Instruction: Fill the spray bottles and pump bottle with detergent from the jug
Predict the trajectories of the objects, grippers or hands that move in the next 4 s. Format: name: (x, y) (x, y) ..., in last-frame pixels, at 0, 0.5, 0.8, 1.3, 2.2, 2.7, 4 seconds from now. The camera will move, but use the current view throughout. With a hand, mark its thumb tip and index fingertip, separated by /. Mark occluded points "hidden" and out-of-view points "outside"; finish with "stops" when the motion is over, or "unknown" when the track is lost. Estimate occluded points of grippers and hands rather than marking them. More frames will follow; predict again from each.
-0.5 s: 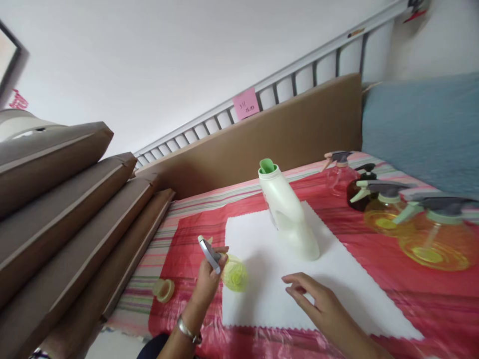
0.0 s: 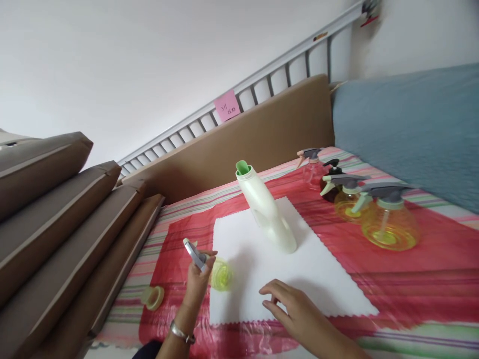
yellow-green translucent spray bottle: (219, 274) (218, 275) (218, 274) (262, 295) (265, 297) stops
grey trigger spray head with tube: (195, 254) (193, 252) (191, 247) (197, 246) (215, 242) (217, 242) (207, 254)
left hand: (214, 256)/(213, 256) (209, 254)/(212, 254) (207, 248)/(210, 252) unknown
right hand: (266, 299)/(261, 297) (266, 308)/(260, 305) (267, 306)/(262, 302) (282, 310)/(263, 265) (296, 311)/(267, 268) (297, 311)/(266, 270) (295, 311)/(264, 271)

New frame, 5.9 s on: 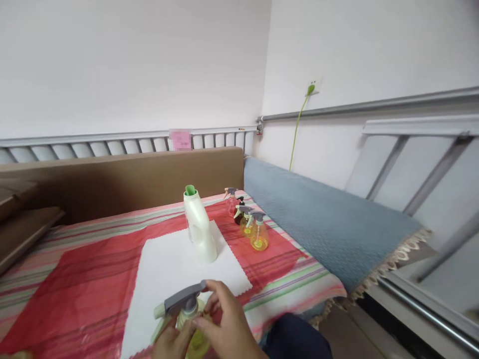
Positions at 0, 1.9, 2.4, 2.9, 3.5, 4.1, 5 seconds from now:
yellow-green translucent spray bottle: (195, 338) (268, 253) stops
grey trigger spray head with tube: (182, 299) (266, 231) (269, 234) stops
right hand: (200, 323)/(199, 286) (266, 229)/(267, 226) (270, 274)/(263, 269) (223, 342)/(215, 306) (158, 279)/(167, 244) (138, 266)/(158, 236) unknown

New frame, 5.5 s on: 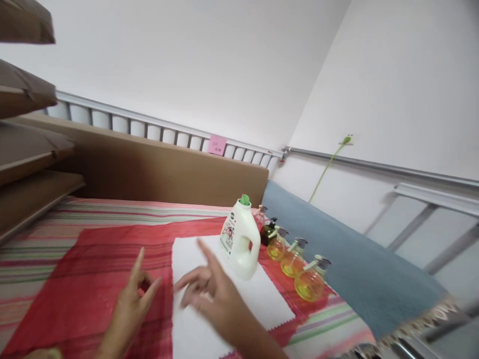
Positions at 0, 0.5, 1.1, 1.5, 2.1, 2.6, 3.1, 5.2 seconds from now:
white detergent jug with green spout: (240, 237) (240, 237) (240, 237) (240, 237) (235, 242) (211, 274) (206, 267) (202, 283)
left hand: (158, 277)/(137, 251) (159, 277)/(142, 254) (162, 283)/(151, 257) (159, 283)/(158, 263) (161, 286)/(166, 270) (165, 286)/(168, 272) (192, 311)/(188, 272) unknown
right hand: (192, 288)/(200, 247) (208, 266)/(224, 239) (209, 270)/(223, 242) (253, 244)/(266, 232) (231, 243)/(234, 243) (185, 300)/(191, 291) (183, 326)/(186, 299) unknown

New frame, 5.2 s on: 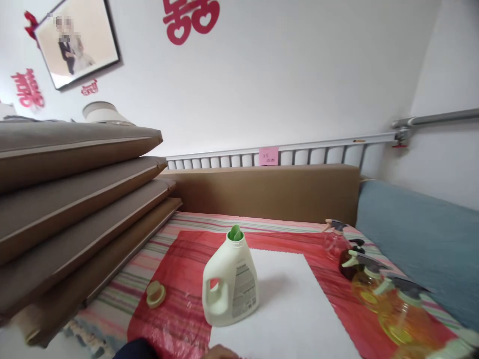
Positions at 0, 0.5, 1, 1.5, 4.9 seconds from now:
grey trigger spray head with tube: hidden outside (241, 344) (228, 332) (179, 276)
white detergent jug with green spout: (231, 280) (231, 280) (231, 280) (231, 280) (230, 269)

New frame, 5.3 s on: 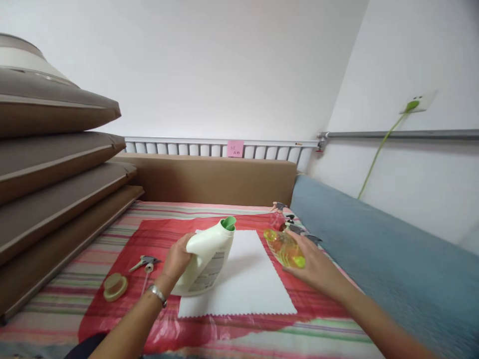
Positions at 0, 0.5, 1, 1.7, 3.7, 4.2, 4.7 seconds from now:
yellow-green translucent spray bottle: (285, 249) (286, 235) (282, 235) (275, 231) hidden hidden (197, 343)
grey trigger spray head with tube: (147, 263) (147, 263) (147, 263) (147, 263) (147, 263) (146, 260) (132, 233)
white detergent jug with green spout: (204, 259) (216, 258) (218, 259) (217, 258) (212, 250) stops
left hand: (193, 248)/(200, 236) (206, 246)/(216, 235) (206, 247)/(217, 235) (207, 247)/(218, 236) (185, 264)/(180, 250) (160, 258)/(157, 255) (137, 238)/(138, 237)
right hand: (285, 260)/(284, 231) (290, 245)/(282, 218) (294, 243)/(277, 221) (289, 228)/(269, 219) unknown

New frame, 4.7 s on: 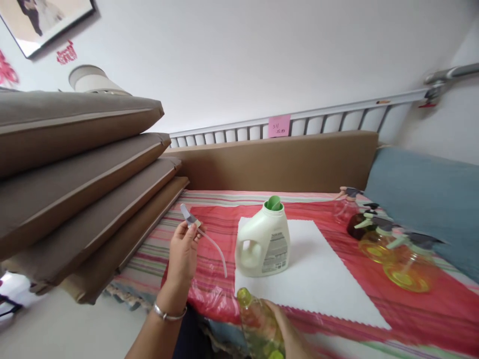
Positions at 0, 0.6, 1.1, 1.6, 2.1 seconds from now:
yellow-green translucent spray bottle: (260, 327) (267, 331) (271, 315) (279, 316) (279, 318)
grey trigger spray head with tube: (191, 219) (204, 223) (254, 254) (256, 262) (257, 262)
left hand: (196, 224)/(196, 222) (211, 232)/(207, 227) (254, 275)/(258, 263) (259, 282)/(265, 270) (267, 290)/(266, 270)
right hand: outside/(260, 300) outside/(267, 302) (274, 353)/(270, 281) (281, 354)/(278, 281) (281, 356)/(277, 283)

